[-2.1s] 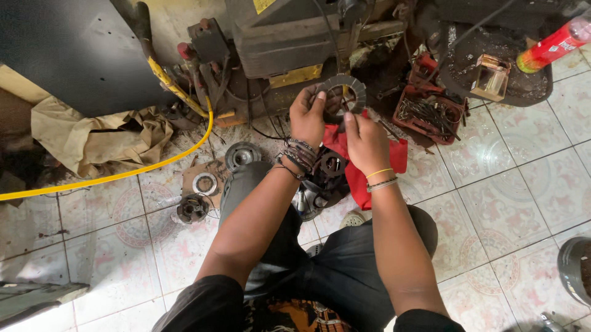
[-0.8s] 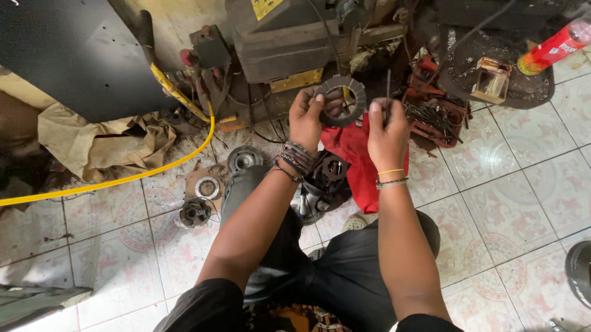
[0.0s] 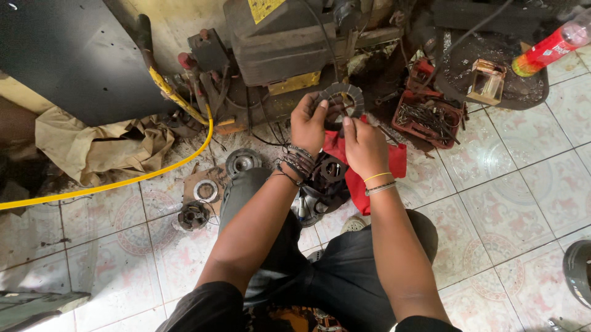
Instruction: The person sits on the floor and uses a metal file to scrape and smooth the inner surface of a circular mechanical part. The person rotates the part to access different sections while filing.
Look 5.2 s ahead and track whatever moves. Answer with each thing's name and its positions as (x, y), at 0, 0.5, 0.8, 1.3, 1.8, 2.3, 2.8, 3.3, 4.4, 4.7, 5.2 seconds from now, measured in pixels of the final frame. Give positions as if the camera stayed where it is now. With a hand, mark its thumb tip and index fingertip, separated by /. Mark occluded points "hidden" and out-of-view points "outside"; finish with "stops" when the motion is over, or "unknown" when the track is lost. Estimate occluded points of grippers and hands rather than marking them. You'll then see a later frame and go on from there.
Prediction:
thin flat metal file blade: (348, 113) (348, 113) (372, 102) (380, 104) (347, 113) (345, 113) (367, 116) (376, 108) (344, 114) (343, 113) (382, 108)
left hand: (324, 100)/(326, 93) (325, 101)/(327, 93) (325, 101)/(329, 94) (327, 101)/(329, 94) (324, 101)/(326, 92) (322, 102)/(325, 93) (322, 101)/(327, 94) (330, 103)/(333, 99) (322, 101)/(327, 92) (324, 102)/(332, 95) (327, 108)/(329, 106)
right hand: (347, 120)/(347, 134) (346, 118)/(346, 135) (375, 109)/(360, 117) (377, 105)/(369, 112) (343, 118)/(345, 131) (344, 119)/(344, 131) (365, 111)/(353, 124) (366, 111)/(363, 122) (342, 119)/(345, 130) (343, 118)/(345, 131) (371, 111)/(367, 121)

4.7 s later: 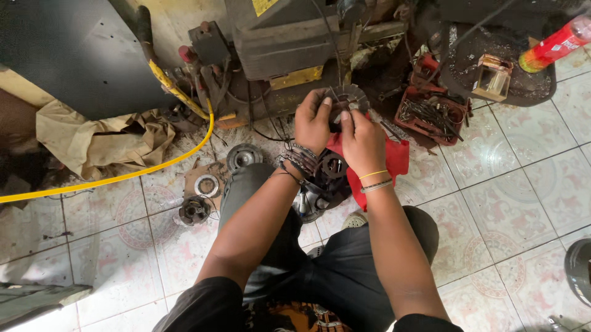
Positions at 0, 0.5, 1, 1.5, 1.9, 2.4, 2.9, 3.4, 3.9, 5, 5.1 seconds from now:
thin flat metal file blade: (344, 108) (383, 103) (351, 110) (347, 110) (344, 106) (386, 103) (367, 112) (346, 108) (382, 103) (352, 110) (351, 110)
right hand: (344, 113)/(346, 126) (372, 106)/(368, 116) (347, 114)/(349, 128) (344, 114)/(344, 127) (345, 112)/(345, 127) (372, 105)/(369, 113) (365, 109)/(356, 124) (344, 113)/(346, 129) (371, 103)/(371, 104) (348, 114)/(351, 127) (348, 114)/(350, 125)

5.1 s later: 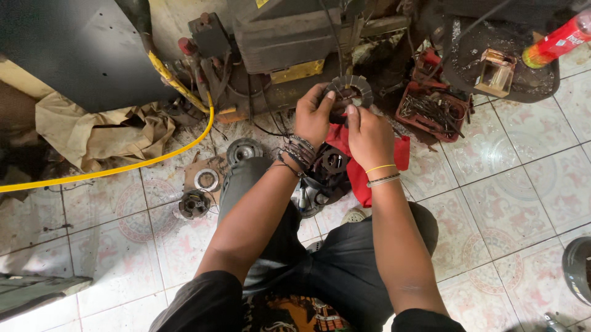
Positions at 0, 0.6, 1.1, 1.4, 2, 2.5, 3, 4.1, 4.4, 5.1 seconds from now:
dark grooved clutch plate ring: (349, 97) (351, 100) (350, 103) (347, 99) (349, 102) (349, 103) (351, 105) (346, 100) (351, 105) (337, 84)
thin flat metal file blade: (353, 103) (361, 105) (388, 93) (356, 105) (351, 104) (356, 105) (392, 96) (358, 98) (390, 98) (344, 91)
left hand: (332, 92)/(337, 85) (336, 94)/(342, 88) (337, 94)/(343, 88) (330, 90)/(333, 83) (335, 94)/(339, 85) (332, 94)/(337, 88) (339, 96)/(343, 86) (331, 92)/(335, 83) (334, 97)/(339, 88) (326, 76)/(329, 65)
right hand: (350, 108)/(352, 119) (362, 99)/(353, 115) (378, 95)/(379, 94) (353, 107)/(354, 122) (351, 106)/(352, 125) (354, 106)/(354, 119) (380, 98)/(376, 105) (358, 101)/(354, 115) (375, 103)/(373, 106) (340, 94)/(340, 109)

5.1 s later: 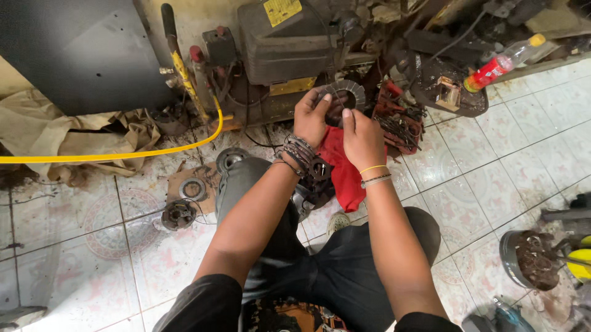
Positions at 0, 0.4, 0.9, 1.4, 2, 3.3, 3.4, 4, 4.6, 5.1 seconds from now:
dark grooved clutch plate ring: (342, 103) (339, 103) (340, 102) (322, 116) (323, 122) (325, 124) (323, 121) (333, 131) (326, 119) (329, 123)
thin flat metal file blade: (349, 109) (389, 87) (369, 95) (328, 106) (322, 114) (324, 116) (324, 117) (367, 123) (328, 121) (324, 120)
left hand: (331, 95)/(333, 86) (328, 94)/(333, 86) (340, 90)/(343, 80) (306, 107)/(312, 99) (303, 113)/(308, 107) (308, 119)/(308, 110) (307, 118)/(306, 108) (316, 122)/(319, 115) (309, 114)/(312, 107) (311, 118)/(313, 111)
right hand: (346, 112)/(345, 126) (388, 86)/(372, 91) (370, 91)/(359, 102) (337, 137)/(324, 100) (332, 145)/(316, 113) (335, 146)/(321, 113) (335, 148)/(320, 113) (361, 125)/(374, 95) (338, 148)/(322, 116) (338, 148)/(320, 115)

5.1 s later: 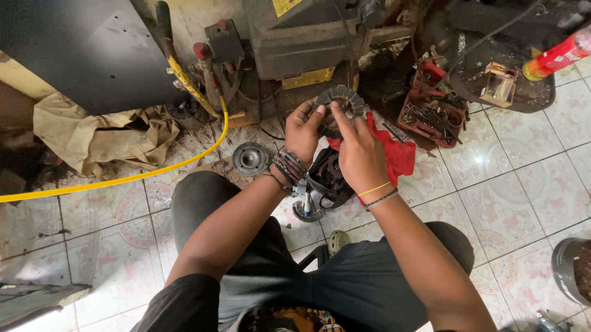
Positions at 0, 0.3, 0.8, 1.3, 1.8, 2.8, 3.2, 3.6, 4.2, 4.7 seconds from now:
thin flat metal file blade: (337, 109) (336, 101) (372, 109) (338, 112) (338, 102) (341, 111) (338, 111) (339, 111) (336, 104) (375, 107)
left hand: (320, 105)/(323, 98) (323, 110)/(327, 105) (330, 108)/(335, 100) (316, 104)/(320, 96) (325, 109)/(330, 100) (318, 104)/(323, 95) (316, 104)/(320, 95) (319, 106)/(323, 97) (325, 111)/(329, 104) (333, 109)/(338, 101)
right hand: (349, 138)/(333, 103) (352, 128)/(340, 95) (366, 117)/(371, 84) (349, 139)/(332, 108) (349, 131)/(336, 99) (351, 137)/(335, 106) (350, 138)/(333, 106) (350, 138)/(333, 107) (350, 131)/(334, 101) (371, 119)/(379, 85)

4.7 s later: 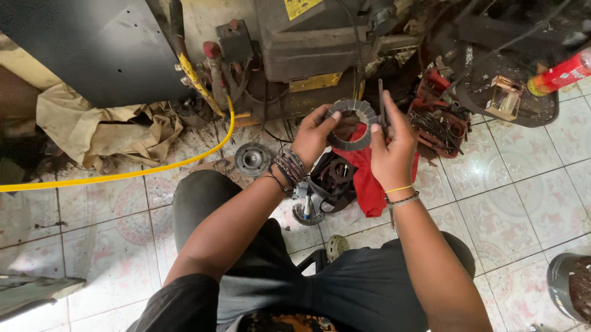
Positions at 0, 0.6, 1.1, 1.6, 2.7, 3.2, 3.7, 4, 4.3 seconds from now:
dark grooved clutch plate ring: (351, 124) (340, 117) (343, 119) (343, 120) (346, 120) (346, 123) (348, 118) (350, 122) (349, 125)
thin flat metal file blade: (383, 114) (354, 114) (344, 116) (347, 104) (348, 122) (354, 111) (351, 118) (350, 116) (348, 109)
left hand: (341, 114)/(345, 107) (329, 107)/(333, 99) (328, 111)/(332, 104) (330, 110)/(336, 103) (329, 109)/(334, 103) (331, 113)/(336, 104) (329, 111)/(334, 99) (332, 115)/(338, 106) (335, 118)/(339, 109)
right hand: (379, 126)/(388, 93) (362, 140)/(350, 108) (354, 143)/(340, 112) (359, 132)/(348, 100) (357, 146)/(342, 118) (363, 135)/(352, 105) (359, 142)/(346, 114) (360, 144)/(346, 112) (357, 135)/(343, 102)

